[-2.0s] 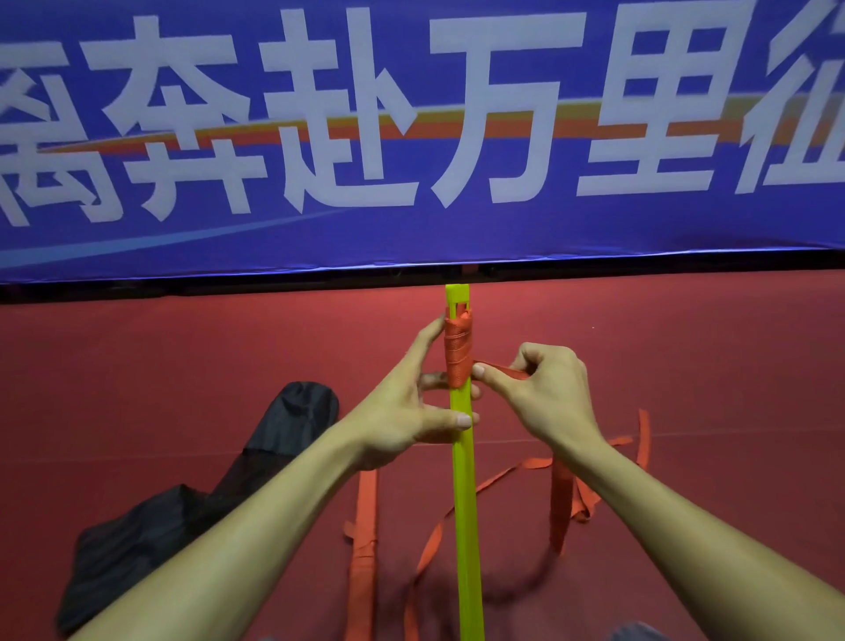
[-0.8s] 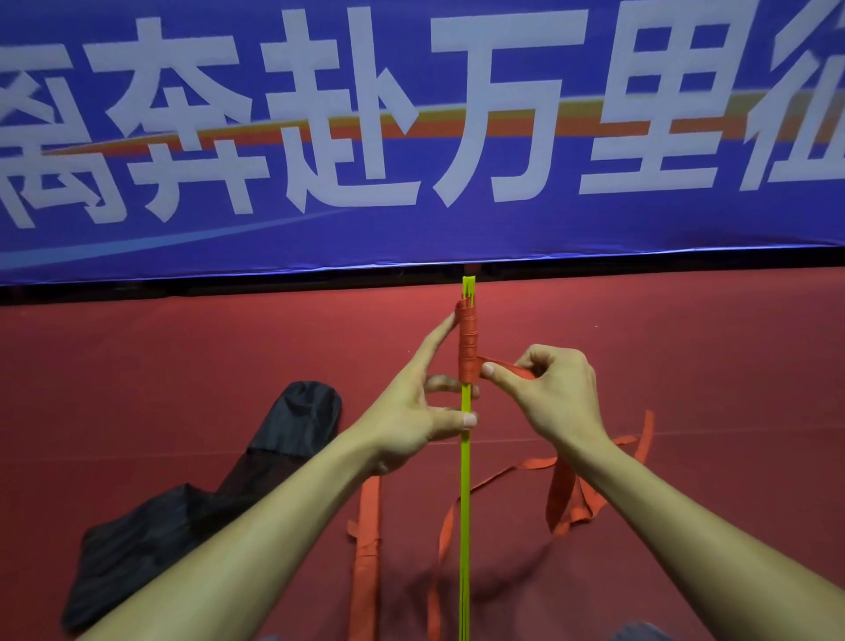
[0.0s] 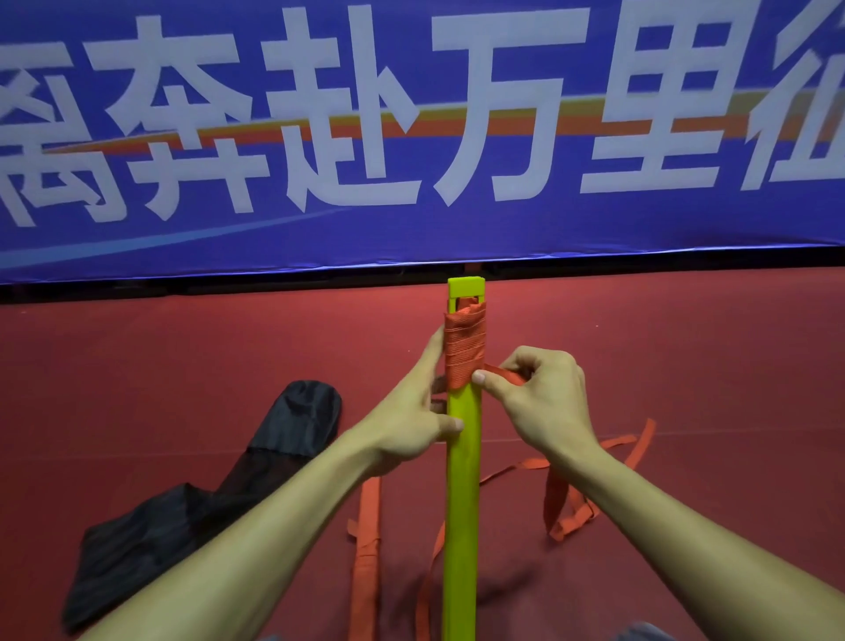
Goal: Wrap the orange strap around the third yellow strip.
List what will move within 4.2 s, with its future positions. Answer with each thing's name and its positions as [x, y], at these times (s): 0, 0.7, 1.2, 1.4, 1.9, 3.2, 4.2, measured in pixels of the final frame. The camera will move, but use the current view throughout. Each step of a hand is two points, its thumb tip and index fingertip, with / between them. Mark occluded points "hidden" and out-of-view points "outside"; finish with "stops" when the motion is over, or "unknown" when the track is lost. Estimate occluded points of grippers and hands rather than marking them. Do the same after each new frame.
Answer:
bundle of yellow strips: [462, 459] [455, 458] [469, 458] [463, 454] [456, 451] [449, 445] [460, 441]
orange strap: [463, 350] [461, 344] [469, 347] [464, 344] [462, 339] [468, 333] [467, 328]
left hand: [458, 422]/[459, 323] [485, 402]/[448, 301] [467, 425]/[472, 325] [472, 416]/[459, 309] [488, 403]/[435, 302] [471, 410]/[468, 334] [493, 413]/[455, 310]
right hand: [471, 366]/[502, 387] [455, 369]/[504, 391] [476, 363]/[504, 386] [485, 357]/[521, 385] [461, 364]/[496, 385] [461, 364]/[494, 386] [465, 362]/[512, 385]

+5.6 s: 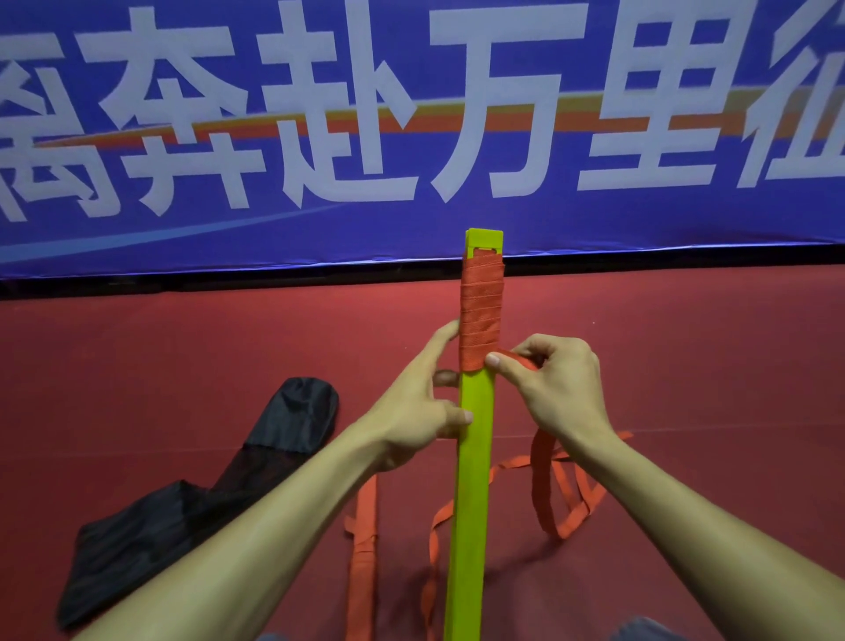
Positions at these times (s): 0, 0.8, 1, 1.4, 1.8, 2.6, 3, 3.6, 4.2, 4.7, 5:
bundle of yellow strips: [475, 436] [467, 435] [469, 435] [477, 435] [463, 434] [471, 436] [460, 432] [468, 430] [456, 426] [453, 420] [472, 418]
orange strap: [481, 320] [465, 317] [472, 320] [469, 320] [465, 319] [471, 331] [456, 323] [475, 321] [448, 316] [449, 309] [471, 309]
left hand: [464, 416]/[478, 325] [478, 396]/[438, 303] [478, 400]/[476, 332] [480, 431]/[469, 329] [476, 410]/[460, 315] [462, 423]/[461, 332] [467, 405]/[455, 321] [458, 414]/[468, 327] [464, 396]/[447, 316] [479, 393]/[456, 328] [467, 414]/[472, 320]
right hand: [485, 351]/[508, 368] [473, 354]/[523, 377] [480, 354]/[525, 377] [484, 352]/[518, 375] [469, 360]/[520, 384] [477, 365]/[520, 384] [470, 364]/[508, 384] [477, 356]/[499, 371] [481, 361]/[505, 377] [465, 355]/[497, 375] [483, 352]/[504, 370]

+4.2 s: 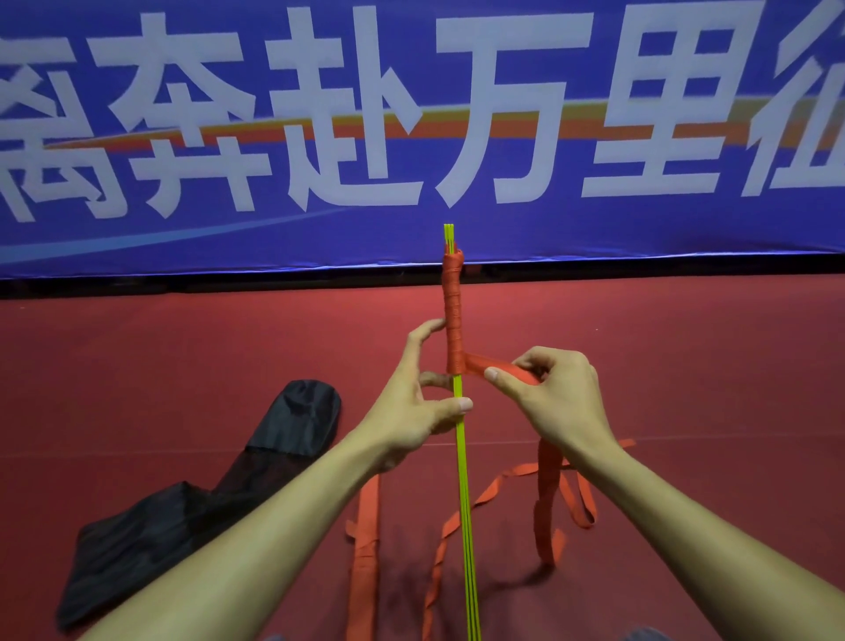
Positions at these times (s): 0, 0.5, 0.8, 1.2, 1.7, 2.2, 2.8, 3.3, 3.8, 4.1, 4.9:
bundle of yellow strips: [461, 432] [458, 426] [477, 424] [461, 422] [456, 429] [469, 433] [460, 425] [474, 417] [463, 417] [462, 419] [472, 409]
orange strap: [454, 322] [455, 315] [477, 315] [459, 316] [459, 319] [466, 328] [453, 318] [463, 323] [458, 316] [455, 312] [460, 321]
left hand: [469, 402]/[453, 322] [484, 399]/[461, 334] [472, 420]/[478, 326] [472, 405]/[459, 315] [480, 413]/[458, 334] [469, 424]/[466, 346] [481, 408]/[447, 335] [467, 425]/[466, 350] [469, 403]/[454, 338] [484, 400]/[450, 331] [468, 419]/[461, 355]
right hand: [486, 368]/[511, 384] [470, 361]/[503, 382] [488, 358]/[509, 377] [470, 370]/[490, 383] [467, 367]/[482, 376] [476, 368]/[502, 386] [463, 369]/[487, 384] [480, 362]/[503, 385] [468, 370]/[480, 382] [465, 369]/[479, 385] [476, 364]/[495, 387]

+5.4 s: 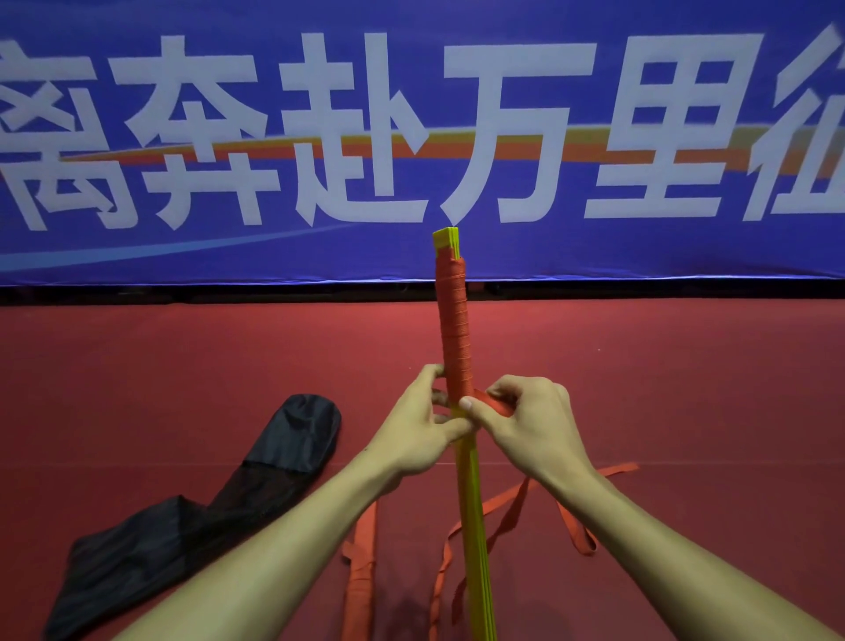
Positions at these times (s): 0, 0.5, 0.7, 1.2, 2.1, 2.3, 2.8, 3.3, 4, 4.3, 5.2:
bundle of yellow strips: [466, 440] [467, 435] [469, 436] [461, 438] [475, 432] [470, 425] [461, 436] [481, 430] [469, 420] [477, 429] [476, 420]
orange strap: [454, 334] [459, 334] [453, 337] [436, 330] [473, 330] [480, 328] [458, 319] [482, 320] [471, 319] [469, 322] [480, 306]
left hand: [473, 420]/[465, 374] [456, 445]/[464, 386] [462, 449]/[469, 378] [466, 420]/[441, 372] [472, 450]/[470, 382] [474, 434]/[465, 373] [485, 420]/[472, 370] [485, 441]/[483, 337] [478, 426]/[471, 345] [478, 446]/[474, 342] [466, 437]/[475, 341]
right hand: [461, 397]/[485, 414] [475, 387]/[484, 400] [474, 390]/[490, 409] [463, 395]/[504, 414] [485, 387]/[525, 411] [491, 386]/[528, 411] [470, 394]/[502, 415] [490, 387]/[526, 410] [479, 386]/[507, 404] [484, 387]/[507, 405] [487, 380]/[501, 394]

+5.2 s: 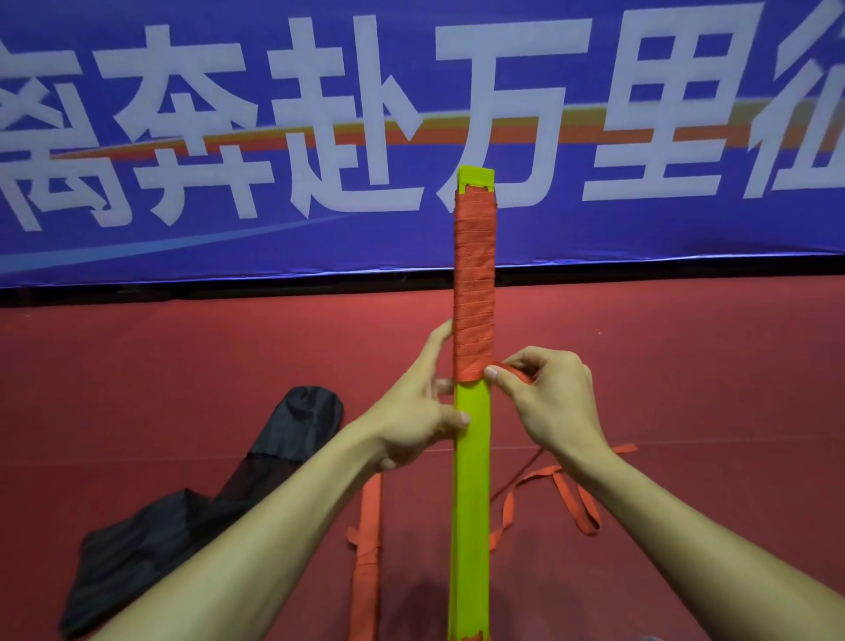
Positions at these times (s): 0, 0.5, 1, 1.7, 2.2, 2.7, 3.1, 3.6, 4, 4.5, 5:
orange strap: [474, 289] [457, 287] [478, 282] [472, 283] [478, 287] [472, 284] [485, 279] [467, 284] [459, 287] [469, 288] [472, 291]
left hand: [464, 421]/[470, 325] [480, 404]/[458, 307] [476, 417]/[477, 322] [491, 406]/[459, 300] [479, 433]/[484, 328] [486, 411]/[459, 303] [473, 426]/[484, 328] [481, 409]/[466, 314] [478, 416]/[474, 339] [480, 422]/[470, 324] [493, 415]/[464, 319]
right hand: [483, 364]/[497, 377] [468, 370]/[496, 387] [480, 367]/[499, 382] [469, 369]/[493, 385] [485, 372]/[503, 383] [469, 374]/[495, 388] [486, 370]/[504, 380] [478, 377]/[496, 382] [475, 380]/[489, 385] [492, 376]/[515, 389] [478, 380]/[496, 394]

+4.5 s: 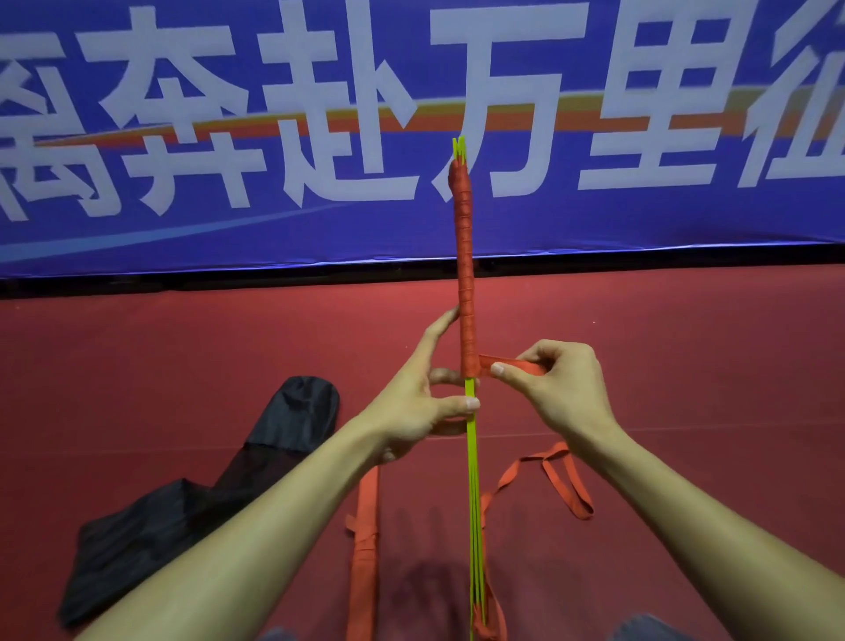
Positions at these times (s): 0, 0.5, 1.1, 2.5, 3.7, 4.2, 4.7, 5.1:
bundle of yellow strips: [470, 390] [468, 391] [481, 398] [462, 485] [435, 555] [422, 561] [427, 571] [425, 577]
orange strap: [466, 274] [469, 277] [460, 273] [454, 412] [431, 488] [421, 493] [424, 501] [424, 504]
left hand: [477, 407]/[467, 310] [490, 400]/[461, 305] [481, 386]/[468, 322] [452, 466]/[446, 427] [437, 525]/[438, 508] [418, 533]/[419, 513] [417, 547]/[422, 531] [410, 551]/[418, 541]
right hand: [490, 362]/[512, 375] [475, 366]/[494, 380] [486, 369]/[489, 369] [465, 468]/[468, 452] [436, 537]/[441, 531] [428, 541]/[432, 539] [427, 544]/[431, 548] [422, 553]/[430, 553]

